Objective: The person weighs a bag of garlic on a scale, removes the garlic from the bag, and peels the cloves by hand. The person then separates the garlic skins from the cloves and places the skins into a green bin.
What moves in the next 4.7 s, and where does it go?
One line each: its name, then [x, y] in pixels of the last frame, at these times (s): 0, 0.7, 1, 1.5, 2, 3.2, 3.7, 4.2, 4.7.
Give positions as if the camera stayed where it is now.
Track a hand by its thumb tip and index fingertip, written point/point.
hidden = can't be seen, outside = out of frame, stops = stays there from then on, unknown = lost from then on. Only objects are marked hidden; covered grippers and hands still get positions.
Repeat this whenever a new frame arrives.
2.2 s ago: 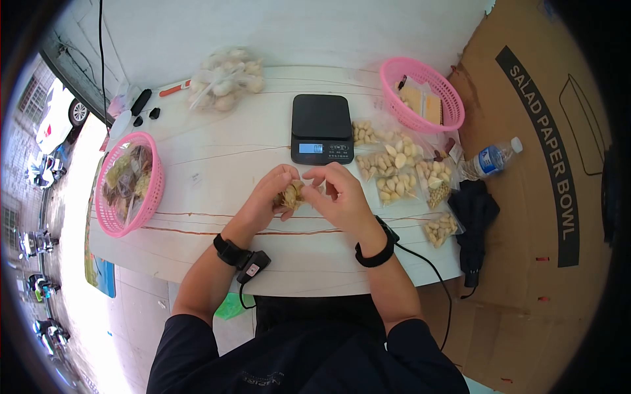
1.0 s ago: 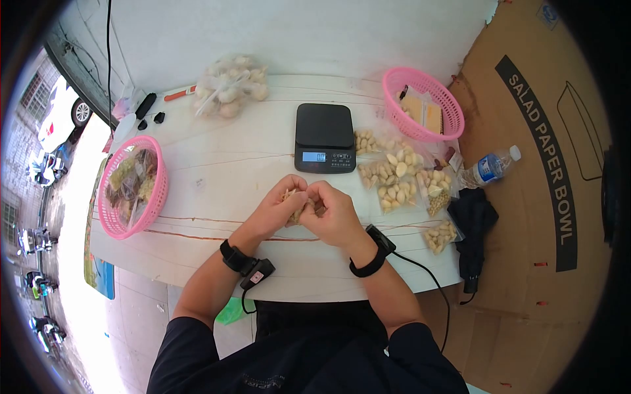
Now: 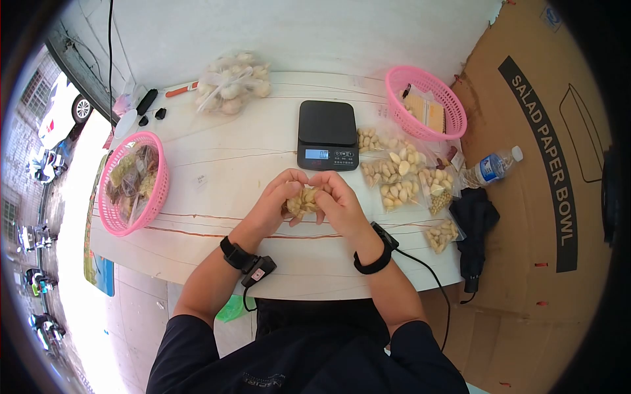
pale garlic clove: hidden hidden hidden hidden hidden hidden [318, 195] [328, 180] [330, 192]
left hand: [296, 182]/[305, 183] [291, 181]/[306, 181] [292, 182]/[305, 181] [296, 185]/[304, 179] [300, 193]/[307, 184] [305, 200]/[310, 190] [296, 191]/[304, 186] [295, 188]/[303, 183] [292, 173]/[297, 180]
right hand: [317, 192]/[311, 184] [319, 191]/[311, 187] [315, 193]/[314, 186] [311, 200]/[318, 189] [310, 202]/[316, 195] [313, 209]/[308, 198] [321, 192]/[309, 190] [335, 173]/[322, 180] [322, 195]/[331, 188]

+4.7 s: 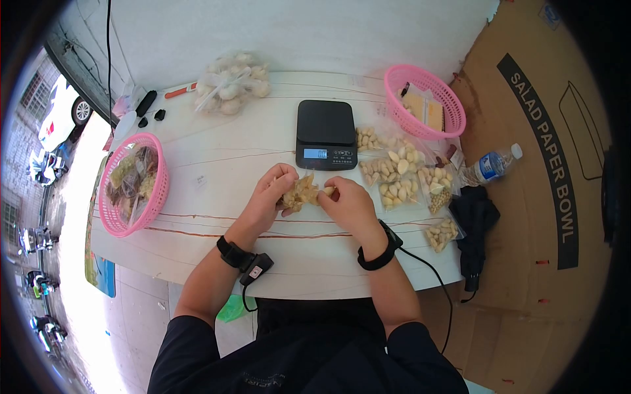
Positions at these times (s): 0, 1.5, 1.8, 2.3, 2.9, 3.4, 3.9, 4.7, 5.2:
garlic bulb with papery skin: [299, 194] [305, 177] [306, 184] stops
left hand: [290, 173]/[295, 180] [297, 178]/[307, 167] [303, 189]/[307, 168] [306, 193]/[304, 169] [305, 192]/[308, 170] [308, 202]/[309, 171] [310, 201]/[309, 170] [294, 178]/[308, 171] [293, 175]/[307, 170]
right hand: [321, 194]/[330, 187] [317, 184]/[322, 184] [319, 185]/[323, 183] [315, 188]/[317, 180] [314, 187]/[314, 180] [316, 194]/[318, 196] [320, 197]/[322, 200] [321, 195]/[328, 199] [333, 188]/[335, 182]

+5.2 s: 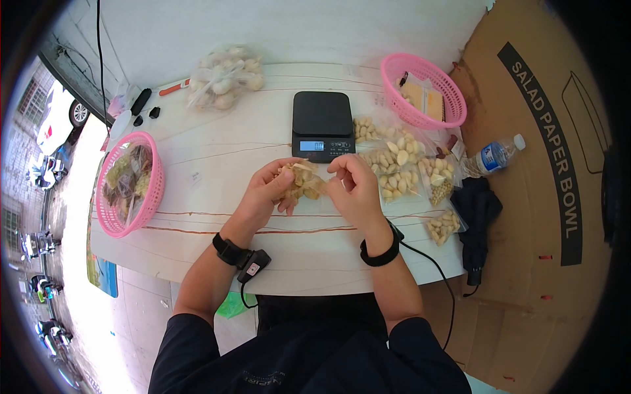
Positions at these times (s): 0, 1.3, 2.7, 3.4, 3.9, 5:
left hand: [287, 168]/[302, 164] [299, 180]/[308, 174] [297, 180]/[310, 173] [279, 169]/[303, 166] [296, 180]/[306, 168] [274, 165]/[297, 163]
right hand: [329, 181]/[332, 175] [310, 190]/[307, 176] [315, 179]/[308, 170] [320, 172]/[307, 168] [311, 180]/[317, 168] [317, 167]/[306, 167]

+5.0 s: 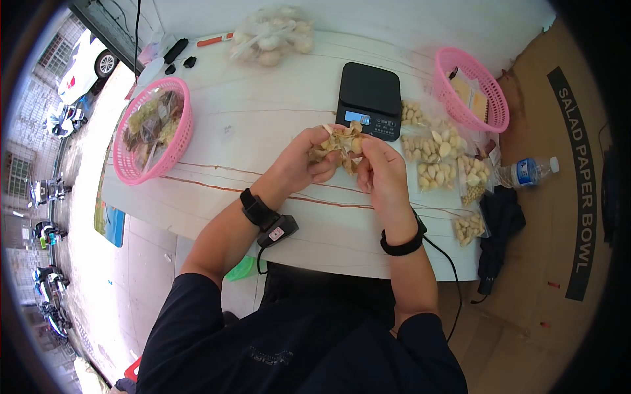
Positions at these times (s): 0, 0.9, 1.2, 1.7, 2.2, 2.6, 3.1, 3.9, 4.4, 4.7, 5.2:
garlic bulb with papery skin: [338, 144] [324, 140] [330, 140] [342, 144] [348, 146] [346, 146] [347, 144] [333, 134] [342, 147] [342, 153] [340, 159]
pale garlic clove: [357, 145] [386, 152] [377, 159] hidden hidden hidden hidden hidden hidden hidden hidden
pale garlic clove: hidden hidden hidden hidden hidden hidden [365, 139] [369, 158] hidden hidden hidden
left hand: [320, 129]/[345, 132] [312, 125]/[334, 126] [317, 122]/[340, 127] [324, 127]/[346, 130] [338, 140]/[346, 136] [350, 147]/[349, 138] [335, 132]/[348, 136] [323, 118]/[338, 122] [345, 153]/[349, 132] [345, 167]/[353, 140] [345, 171]/[352, 143]
right hand: [367, 139]/[354, 138] [394, 146]/[377, 144] [364, 157]/[369, 154] [360, 156]/[365, 145] [355, 161]/[359, 148] [355, 157]/[356, 146] [369, 144]/[362, 140] [366, 161]/[370, 154] [364, 153]/[363, 147] [360, 160]/[367, 147] [350, 164]/[357, 158]

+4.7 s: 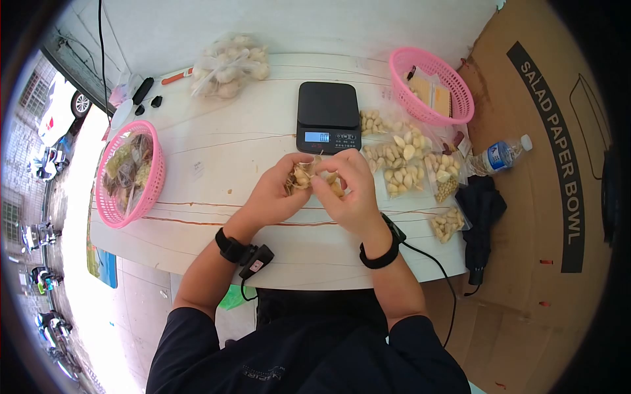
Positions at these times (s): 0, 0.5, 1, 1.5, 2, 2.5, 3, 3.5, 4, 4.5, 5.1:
right hand: [318, 180]/[323, 167] [310, 185]/[317, 178] [316, 178]/[316, 176] [320, 169]/[314, 174] [319, 167]/[313, 173] [315, 170]/[315, 175] [330, 165]/[333, 172] [318, 174]/[319, 175] [332, 174]/[338, 172] [310, 185]/[317, 173] [311, 180]/[316, 173]

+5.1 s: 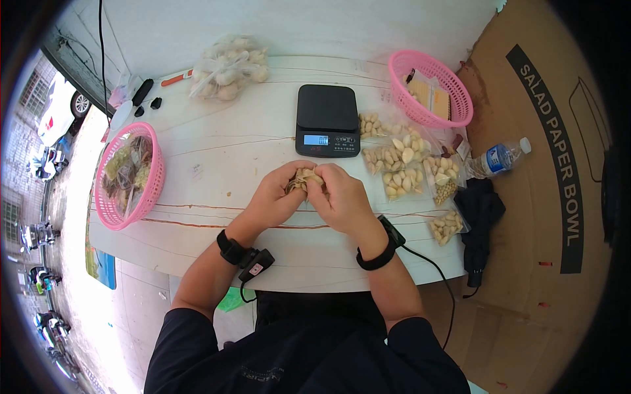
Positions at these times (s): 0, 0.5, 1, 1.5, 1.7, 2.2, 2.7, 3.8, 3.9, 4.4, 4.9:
garlic bulb with papery skin: [305, 181] [302, 182] [305, 180] [298, 173] [298, 176] [307, 173] [309, 167] [305, 167] [305, 165] [303, 164] [311, 183]
left hand: [306, 189]/[315, 169] [306, 192]/[316, 171] [306, 193]/[315, 168] [295, 182]/[307, 161] [282, 162]/[307, 157] [290, 166]/[305, 157] [291, 165]/[303, 155] [289, 168]/[301, 149] [289, 168]/[300, 150] [288, 169]/[294, 144] [297, 183]/[310, 163]
right hand: [310, 184]/[315, 176] [318, 174]/[316, 178] [331, 159]/[318, 179] [332, 164]/[338, 180] [323, 182]/[335, 184] [311, 193]/[317, 184] [320, 184]/[328, 174] [324, 177]/[326, 169] [324, 176]/[328, 165] [322, 177]/[329, 159] [336, 159]/[330, 168]

